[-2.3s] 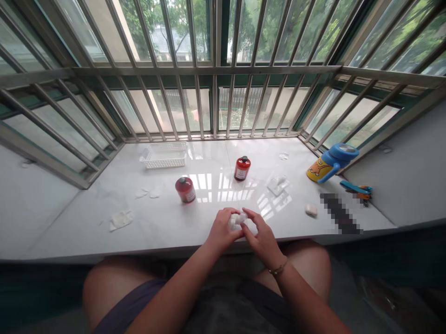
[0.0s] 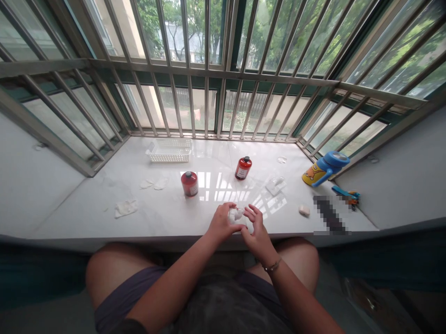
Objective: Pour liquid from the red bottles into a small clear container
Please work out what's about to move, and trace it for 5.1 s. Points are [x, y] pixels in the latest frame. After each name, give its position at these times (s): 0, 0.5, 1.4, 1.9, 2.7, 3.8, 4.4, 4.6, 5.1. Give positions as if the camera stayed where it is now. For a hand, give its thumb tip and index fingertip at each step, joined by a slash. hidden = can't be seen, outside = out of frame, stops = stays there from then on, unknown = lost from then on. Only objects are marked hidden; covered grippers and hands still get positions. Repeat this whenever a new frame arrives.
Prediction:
red bottle with white label: [190, 185] [190, 185] [189, 183] [249, 184] [257, 189] stops
red bottle with white label: [243, 168] [243, 168] [243, 168] [243, 168] [246, 165] [173, 176] [177, 188] [169, 192] [171, 190]
small clear container with white top: [236, 216] [236, 218] [288, 201] [285, 197] hidden [279, 190] stops
small clear square container: [275, 186] [275, 186] [275, 186] [275, 186] [276, 174] [239, 179] [233, 181] [222, 183] [226, 192]
small black bottle cap: [246, 159] [246, 159] [246, 159] [246, 159] [247, 158] [169, 168] [173, 180] [165, 184] [168, 181]
left hand: [243, 227]/[236, 208] [240, 225]/[237, 209] [197, 185]/[182, 173] [258, 193]/[249, 177] [253, 168]/[248, 157] [180, 173]/[170, 164] [183, 187]/[175, 177] [175, 192]/[167, 181] [163, 198]/[147, 186]
right hand: [244, 227]/[250, 208] [238, 217]/[246, 205] [285, 200]/[293, 191] [290, 193]/[296, 185] [281, 174]/[285, 168] [283, 187]/[287, 175] [230, 180]/[237, 170] [221, 186]/[222, 175] [226, 199]/[225, 185]

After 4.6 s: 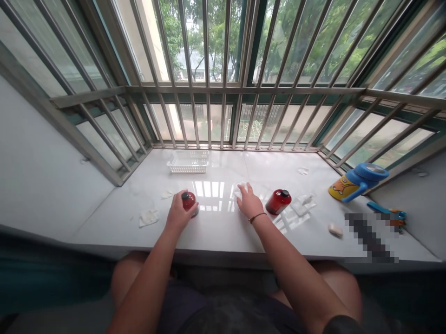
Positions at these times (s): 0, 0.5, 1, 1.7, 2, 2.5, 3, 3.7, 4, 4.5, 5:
small clear square container: [240, 195] [245, 204] [258, 219] [279, 227] stops
crumpled white tissue: [148, 218] [148, 218] [155, 220] [243, 213] [218, 209] [254, 214] [215, 194] [246, 218] [211, 208] [257, 225] [142, 221]
left hand: [195, 204]/[188, 192] [183, 209]/[169, 197] [169, 229]/[161, 222] [260, 233]/[246, 215] [231, 225]/[221, 212] [270, 241]/[257, 220] [225, 201]/[215, 196] [254, 237]/[246, 223] [217, 221]/[211, 212] [267, 247]/[260, 233] [156, 220]/[147, 226]
right hand: [239, 199]/[240, 187] [245, 212]/[243, 198] [257, 231]/[256, 214] [280, 238]/[279, 218] [282, 239]/[282, 220] [280, 238]/[281, 220] [281, 238]/[282, 218] [282, 239]/[282, 218] [281, 238]/[281, 217] stops

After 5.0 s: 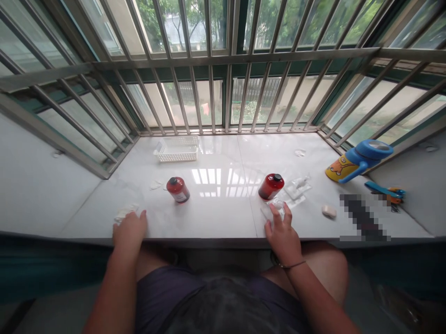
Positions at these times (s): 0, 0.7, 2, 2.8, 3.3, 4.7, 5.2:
red bottle with white label: [178, 190] [206, 196] [214, 202] stops
small clear square container: [273, 212] [246, 211] [246, 212] [246, 211] [245, 211] [243, 220] [243, 220]
small black bottle cap: [174, 181] [204, 189] [214, 193] [166, 199] stops
left hand: [143, 212]/[135, 218] [205, 190]/[207, 185] [216, 197]/[211, 186] [163, 203]/[166, 198] [193, 206]/[205, 188] [244, 217]/[247, 213] [243, 221]/[248, 211]
right hand: [270, 220]/[271, 205] [246, 224]/[243, 207] [246, 224]/[243, 206] [246, 224]/[243, 206] [245, 224]/[243, 206] [242, 231]/[236, 218] [244, 245]/[234, 223]

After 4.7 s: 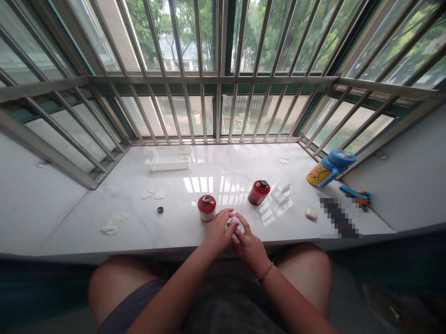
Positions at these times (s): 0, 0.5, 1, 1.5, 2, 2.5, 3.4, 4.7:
left hand: [235, 223]/[238, 219] [234, 227]/[239, 217] [236, 225]/[234, 212] [239, 232]/[233, 215] [237, 232]/[232, 218] [235, 226]/[235, 220] [237, 225]/[236, 218] [242, 226]/[243, 217]
right hand: [234, 237]/[228, 225] [236, 251]/[226, 230] [233, 251]/[223, 234] [232, 247]/[224, 232] stops

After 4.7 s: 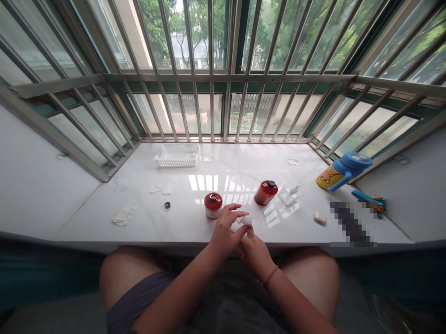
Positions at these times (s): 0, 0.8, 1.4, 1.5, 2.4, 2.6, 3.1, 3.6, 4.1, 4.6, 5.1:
red bottle with white label: [213, 206] [213, 206] [213, 206] [212, 205] [228, 270] [242, 279] [260, 244] [265, 222] [262, 220] [256, 224] [253, 228]
small clear square container: [242, 225] [237, 227] [236, 226] [236, 225] [236, 222] [236, 220] [236, 220] [234, 220] [231, 225] [224, 230] [227, 236]
left hand: [248, 225]/[249, 216] [165, 187]/[168, 182] [200, 200]/[195, 182] [214, 213]/[205, 186] [228, 325]/[251, 258] [234, 328]/[264, 260] [236, 230]/[228, 205] [237, 232]/[233, 206] [236, 238]/[225, 214] [231, 244]/[220, 216] [237, 251]/[227, 219]
right hand: [238, 246]/[230, 230] [236, 245]/[231, 236] [236, 244]/[230, 236] [235, 244]/[231, 235] [242, 315]/[217, 247] outside/[222, 261] [248, 261]/[257, 228] [260, 232]/[268, 211] [249, 226]/[270, 212] [254, 231]/[259, 212] [262, 231]/[252, 214]

